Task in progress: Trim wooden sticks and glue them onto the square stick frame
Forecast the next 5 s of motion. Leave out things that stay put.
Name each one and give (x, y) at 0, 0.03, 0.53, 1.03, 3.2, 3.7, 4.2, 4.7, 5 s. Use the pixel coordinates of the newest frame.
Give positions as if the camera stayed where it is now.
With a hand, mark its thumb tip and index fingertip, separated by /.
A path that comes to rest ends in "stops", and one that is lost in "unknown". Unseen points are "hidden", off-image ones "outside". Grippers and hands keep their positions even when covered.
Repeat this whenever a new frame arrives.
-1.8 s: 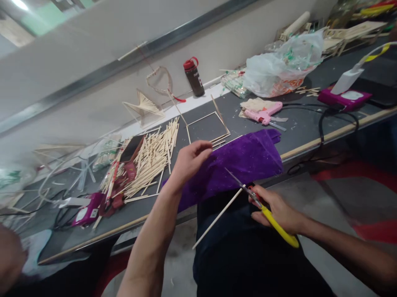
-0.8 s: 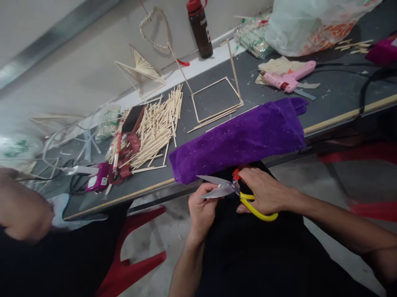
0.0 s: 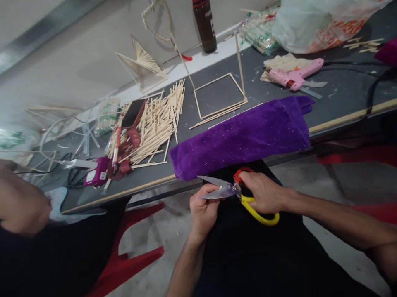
scissors with red and yellow handles: (239, 191) (239, 192) (243, 186) (246, 186) (263, 59) (270, 58) stops
thin wooden stick: hidden hidden (216, 189) (194, 175) hidden (162, 85) (184, 155) stops
thin wooden stick: (236, 116) (236, 116) (236, 116) (236, 116) (236, 116) (236, 116) (236, 116) (222, 124) (218, 119)
left hand: (221, 191)/(223, 193) (221, 191)/(223, 193) (214, 187)/(215, 189) (193, 179)/(196, 174) unknown
right hand: (244, 199)/(239, 187) (245, 198)/(239, 187) (246, 190)/(245, 187) (253, 190)/(253, 183) (275, 42)/(277, 34) (215, 118)/(218, 119) (225, 126)/(228, 129) (222, 120)/(224, 122) (220, 117)/(219, 120)

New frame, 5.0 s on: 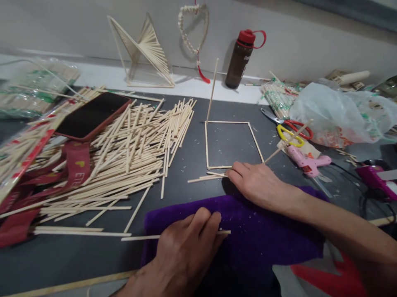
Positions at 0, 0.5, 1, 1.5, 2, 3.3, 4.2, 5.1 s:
thin wooden stick: (176, 236) (179, 236) hidden (229, 144) (223, 153) (213, 151) (228, 136) (227, 127)
thin wooden stick: (231, 176) (224, 182) (229, 154) (261, 97) (230, 137) (210, 156) (222, 136) (221, 126)
pair of wooden sticks: (217, 177) (219, 185) (222, 156) (262, 134) (226, 162) (321, 131) (269, 113) (267, 122)
left hand: (222, 231)/(222, 218) (217, 227)/(222, 221) (193, 229)/(227, 211) (244, 116)/(248, 106) (228, 157)/(226, 151) (224, 158)/(220, 151) (241, 141)/(234, 138) (237, 131)/(233, 128)
right hand: (237, 178)/(233, 179) (234, 178)/(230, 180) (243, 163)/(233, 162) (258, 146)/(250, 149) (225, 168)/(225, 173) (293, 159)/(273, 162) (265, 122)/(264, 121) (240, 165)/(237, 176)

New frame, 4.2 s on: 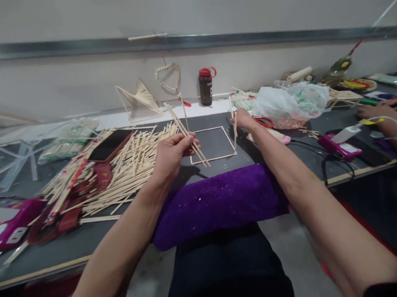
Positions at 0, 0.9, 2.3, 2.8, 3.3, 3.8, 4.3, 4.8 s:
thin wooden stick: (189, 135) (190, 131) (187, 127) (190, 131) (191, 131) (193, 131) (194, 134) (194, 134)
pink hot glue gun: (280, 138) (280, 138) (280, 138) (280, 138) (280, 138) (268, 141) (279, 130) (285, 127)
left hand: (195, 136)/(195, 136) (196, 131)/(196, 131) (201, 136)/(199, 136) (197, 136)/(195, 136) (200, 138)/(196, 138) stops
right hand: (234, 123)/(233, 123) (205, 153)/(207, 162) (205, 155)/(205, 161) (287, 138)/(281, 138) (285, 138)/(275, 136) (285, 141)/(275, 134) (290, 139)/(281, 128) (296, 134)/(290, 122)

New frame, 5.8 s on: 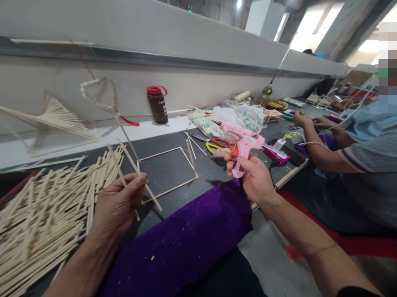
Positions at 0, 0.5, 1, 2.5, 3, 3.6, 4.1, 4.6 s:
thin wooden stick: (140, 175) (139, 176) (137, 176) (99, 183) stops
thin wooden stick: (124, 182) (123, 184) (121, 185) (72, 189) (73, 192) (75, 193) stops
pink hot glue gun: (243, 142) (241, 147) (234, 149) (167, 187) (168, 189) stops
left hand: (150, 177)/(146, 179) (147, 178)/(143, 178) (148, 177)/(144, 179) (107, 181)/(105, 185) (108, 181)/(107, 188) stops
right hand: (237, 158)/(234, 156) (243, 162)/(228, 158) (234, 184)/(222, 164) (174, 201)/(187, 216) (175, 202)/(189, 217) stops

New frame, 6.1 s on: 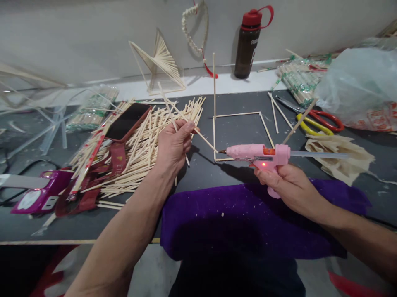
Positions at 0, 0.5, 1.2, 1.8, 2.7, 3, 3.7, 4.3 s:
thin wooden stick: (190, 125) (191, 126) (191, 125) (191, 125) (199, 120) (199, 120) (203, 120) (207, 119)
thin wooden stick: (174, 125) (175, 125) (175, 125) (176, 127) (192, 122) (192, 122) (201, 126) (205, 124)
pink hot glue gun: (264, 157) (265, 157) (265, 157) (263, 156) (268, 153) (267, 152) (267, 153) (268, 171)
left hand: (199, 122)/(194, 130) (199, 122)/(194, 130) (199, 123)/(194, 130) (197, 122)/(193, 130) (210, 133)/(210, 131) (208, 134)/(211, 131) (210, 137)/(215, 134) (211, 136)/(216, 137)
right hand: (257, 172)/(266, 188) (259, 172)/(273, 188) (258, 172)/(272, 188) (258, 170)/(264, 185) (261, 167)/(256, 175) (261, 167)/(256, 176) (261, 168)/(258, 178) (263, 187)/(254, 177)

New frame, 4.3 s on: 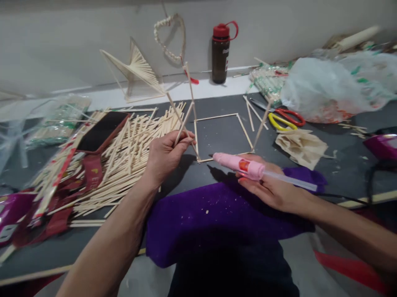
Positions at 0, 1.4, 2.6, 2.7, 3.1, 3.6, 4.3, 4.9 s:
thin wooden stick: (183, 125) (182, 126) (182, 128) (183, 128) (182, 130) (181, 130) (208, 137) (208, 137)
thin wooden stick: (182, 130) (193, 143) (202, 150) (203, 151) (204, 152) (193, 148) (171, 132) (163, 144)
pink hot glue gun: (243, 167) (257, 163) (261, 166) (261, 167) (261, 166) (260, 166) (261, 166) (263, 170)
left hand: (189, 141)/(194, 140) (196, 157)/(198, 158) (200, 161)/(200, 164) (201, 161)/(201, 164) (200, 161)/(201, 164) (194, 164)/(195, 160) (186, 142)/(186, 144) (155, 129)/(174, 140)
right hand: (240, 182)/(233, 175) (255, 175)/(257, 188) (256, 178)/(249, 183) (257, 178)/(249, 183) (258, 177)/(249, 182) (257, 178)/(250, 183) (258, 177)/(252, 185) (260, 183)/(262, 198)

